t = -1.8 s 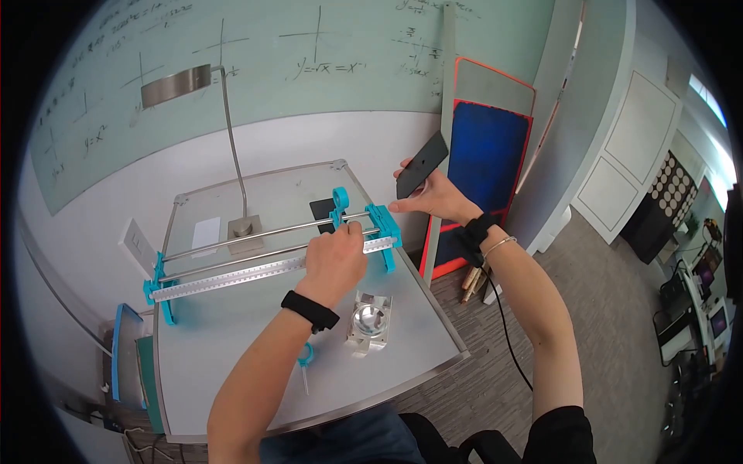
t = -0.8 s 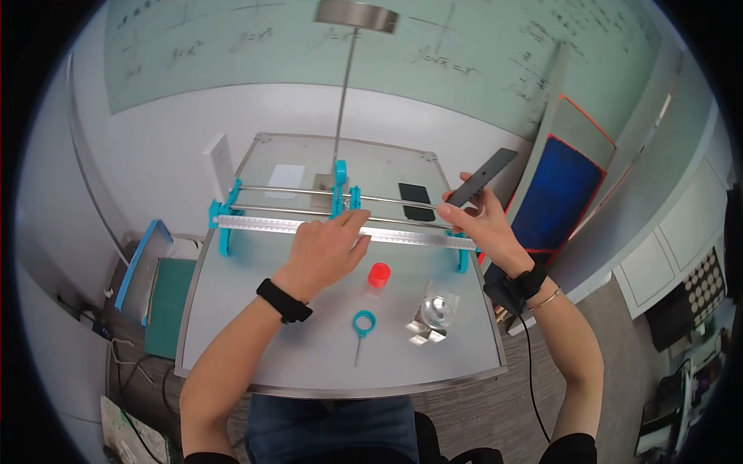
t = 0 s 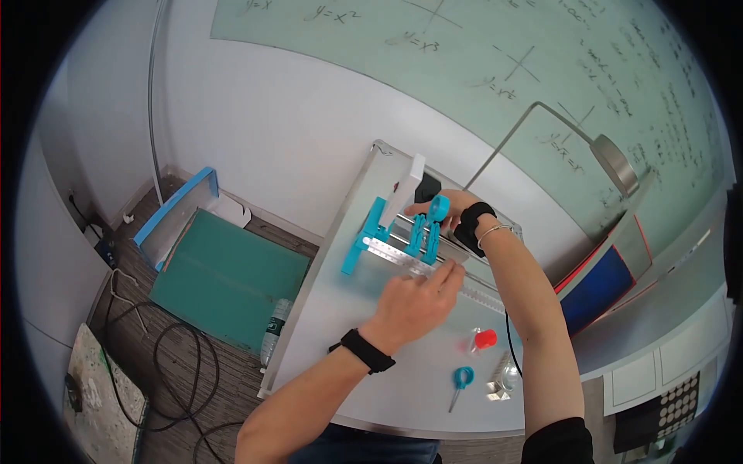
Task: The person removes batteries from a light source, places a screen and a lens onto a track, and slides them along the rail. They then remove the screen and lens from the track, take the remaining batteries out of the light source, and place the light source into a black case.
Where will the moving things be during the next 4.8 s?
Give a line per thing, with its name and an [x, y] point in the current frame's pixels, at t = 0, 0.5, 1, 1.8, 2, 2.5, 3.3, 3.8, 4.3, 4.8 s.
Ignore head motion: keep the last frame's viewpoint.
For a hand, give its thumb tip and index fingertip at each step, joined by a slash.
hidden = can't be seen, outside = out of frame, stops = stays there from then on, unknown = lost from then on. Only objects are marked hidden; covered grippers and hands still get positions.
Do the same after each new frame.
black plate with a small hole: [427, 188] [409, 213] stops
dark translucent screen plate: hidden hidden [510, 272] [532, 247] [549, 262] [539, 365] [475, 221] [469, 221] [462, 217] [462, 210]
left hand: [444, 284]/[450, 268] [443, 284]/[452, 276] [439, 274]/[450, 268] [437, 278]/[448, 269] [493, 309]/[489, 288] [515, 364]/[504, 381] [411, 274]/[421, 241] [411, 275]/[421, 242] stops
right hand: [408, 213]/[436, 224] [435, 211]/[456, 223] [504, 280]/[521, 281] [531, 244]/[531, 250] [553, 263]/[538, 260] [530, 414]/[518, 322] [443, 259]/[466, 200] [441, 260]/[464, 199] [434, 258]/[454, 201] [425, 267]/[444, 212]

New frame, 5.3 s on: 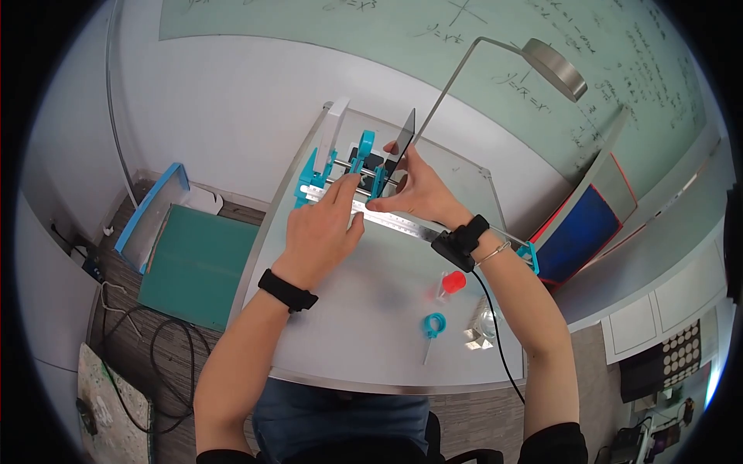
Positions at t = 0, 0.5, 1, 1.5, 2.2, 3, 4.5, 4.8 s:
dark translucent screen plate: [401, 146] [403, 140] [386, 134] [387, 135] [410, 150] [411, 147] [445, 160] [461, 177]
teal ring lens on a slider: [366, 145] [347, 139] [349, 138] [350, 139] [356, 142] [377, 151] [403, 162] [402, 162]
teal rail slider: [377, 182] [377, 183] [362, 175] [364, 176] [385, 185] [385, 186] [415, 200] [433, 207]
left hand: [356, 218]/[355, 179] [343, 206]/[337, 171] [340, 204]/[337, 174] [345, 205]/[342, 175] [345, 206]/[345, 178] [369, 219]/[368, 184] [402, 228]/[404, 195] [399, 228]/[400, 196]
right hand: [373, 208]/[388, 152] [373, 210]/[390, 151] [354, 203]/[375, 146] [356, 204]/[376, 146] [380, 210]/[394, 156] [382, 213]/[397, 155] [418, 227]/[432, 173] [437, 234]/[447, 180]

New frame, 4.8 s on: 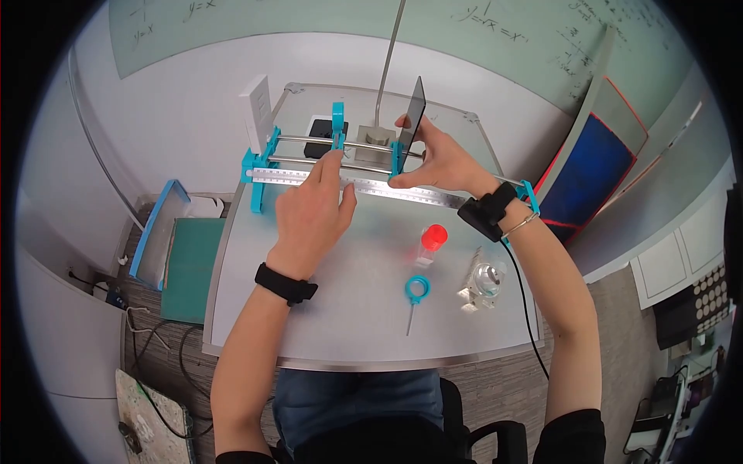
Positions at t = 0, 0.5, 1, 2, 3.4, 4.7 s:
dark translucent screen plate: [412, 118] [413, 120] [414, 121] [449, 132] [485, 145] [506, 152]
teal ring lens on a slider: [338, 118] [339, 119] [374, 125] [379, 126] [418, 134] [451, 141]
teal rail slider: [396, 159] [396, 160] [394, 160] [424, 167] [458, 175] [478, 180]
left hand: [347, 188]/[338, 154] [350, 189]/[339, 155] [380, 197]/[370, 169] [385, 199]/[377, 167] [416, 203]/[411, 175] [443, 210]/[441, 180]
right hand: [394, 186]/[400, 126] [395, 186]/[401, 124] [394, 184]/[402, 126] [424, 192]/[429, 134] [461, 197]/[463, 143] [481, 201]/[482, 150]

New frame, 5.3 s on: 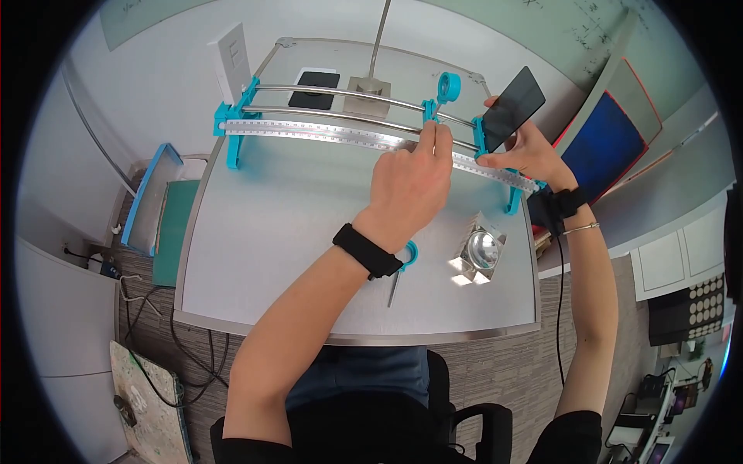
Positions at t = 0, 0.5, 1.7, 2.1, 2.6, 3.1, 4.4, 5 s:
dark translucent screen plate: [512, 108] [512, 109] [522, 114] [521, 113] [520, 113] [533, 120] [556, 136] [556, 136]
teal ring lens on a slider: [448, 89] [460, 93] [463, 95] [475, 99] [484, 103] [478, 101] [468, 96] [510, 116]
teal rail slider: [478, 137] [480, 136] [486, 140] [486, 142] [487, 140] [499, 146] [524, 161] [527, 159]
left hand: [429, 168]/[434, 137] [442, 172]/[449, 140] [444, 165]/[447, 141] [458, 169]/[459, 147] [466, 172]/[466, 152] [456, 172]/[461, 145] [448, 166]/[451, 146] [493, 180]/[495, 160]
right hand: [482, 162]/[486, 106] [481, 161]/[486, 102] [490, 165]/[495, 112] [490, 166]/[493, 111] [491, 166]/[494, 112] [504, 170]/[507, 117] [532, 184]/[532, 131] [532, 182]/[532, 130]

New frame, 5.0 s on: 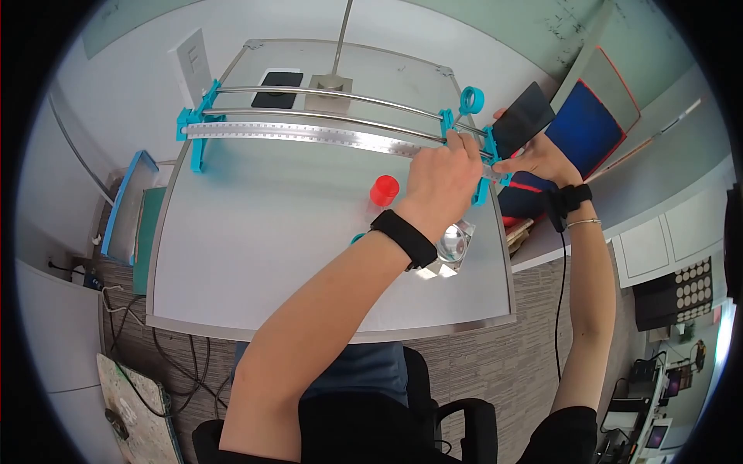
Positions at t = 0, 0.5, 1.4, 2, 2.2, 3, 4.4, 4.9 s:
dark translucent screen plate: [522, 121] [525, 122] [559, 110] [594, 190] [584, 191] [416, 63] hidden [282, 91]
teal ring lens on a slider: [470, 102] [471, 102] [469, 102] [477, 105] [477, 105] [246, 61] [208, 63] [208, 63]
teal rail slider: [490, 145] [491, 146] [500, 144] [506, 143] [494, 140] [270, 88] [237, 98] [237, 98]
left hand: [454, 169]/[456, 148] [452, 170]/[454, 146] [452, 168]/[458, 142] [515, 191]/[521, 163] [501, 191]/[505, 165] [278, 129]/[273, 108] [237, 132]/[232, 123] [232, 127]/[229, 121]
right hand: [498, 169]/[496, 117] [499, 170]/[498, 119] [524, 124]/[529, 101] [597, 186]/[565, 183] [600, 191]/[556, 184] [409, 47]/[391, 81] [251, 96]/[281, 87] [257, 54]/[298, 51]

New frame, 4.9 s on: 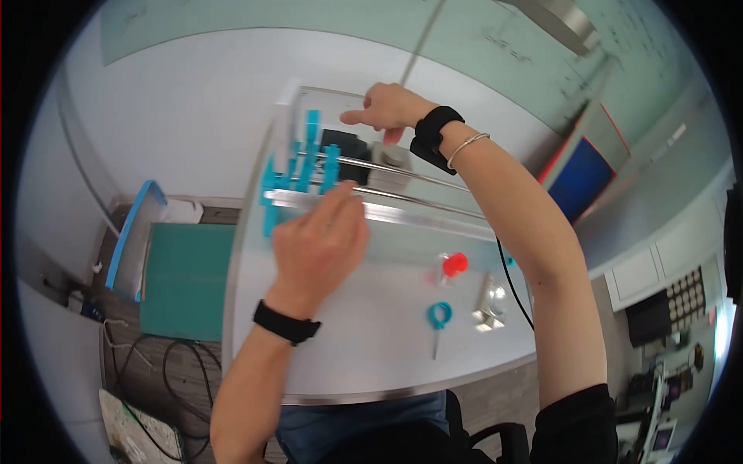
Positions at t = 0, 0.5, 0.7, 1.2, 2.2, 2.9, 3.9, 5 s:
teal ring lens with metal stem: [439, 316] [439, 316] [439, 316] [439, 316] [439, 313] [429, 319] [460, 286] [442, 274]
curved silver mirror block: [491, 303] [491, 303] [491, 303] [514, 294] [524, 291] [521, 280] [518, 275] [518, 275]
left hand: [354, 212]/[357, 208] [387, 238]/[392, 233] [457, 315]/[459, 312] [505, 335]/[508, 295] [466, 350]/[460, 346] [434, 349]/[423, 349] [484, 311]/[479, 315] [471, 293]/[470, 300]
right hand: [344, 120]/[377, 122] [532, 267]/[534, 261] [507, 315]/[519, 282] [505, 318]/[517, 286] [518, 319]/[523, 275] [512, 314]/[512, 266] [530, 357]/[524, 326] [522, 371]/[515, 353]

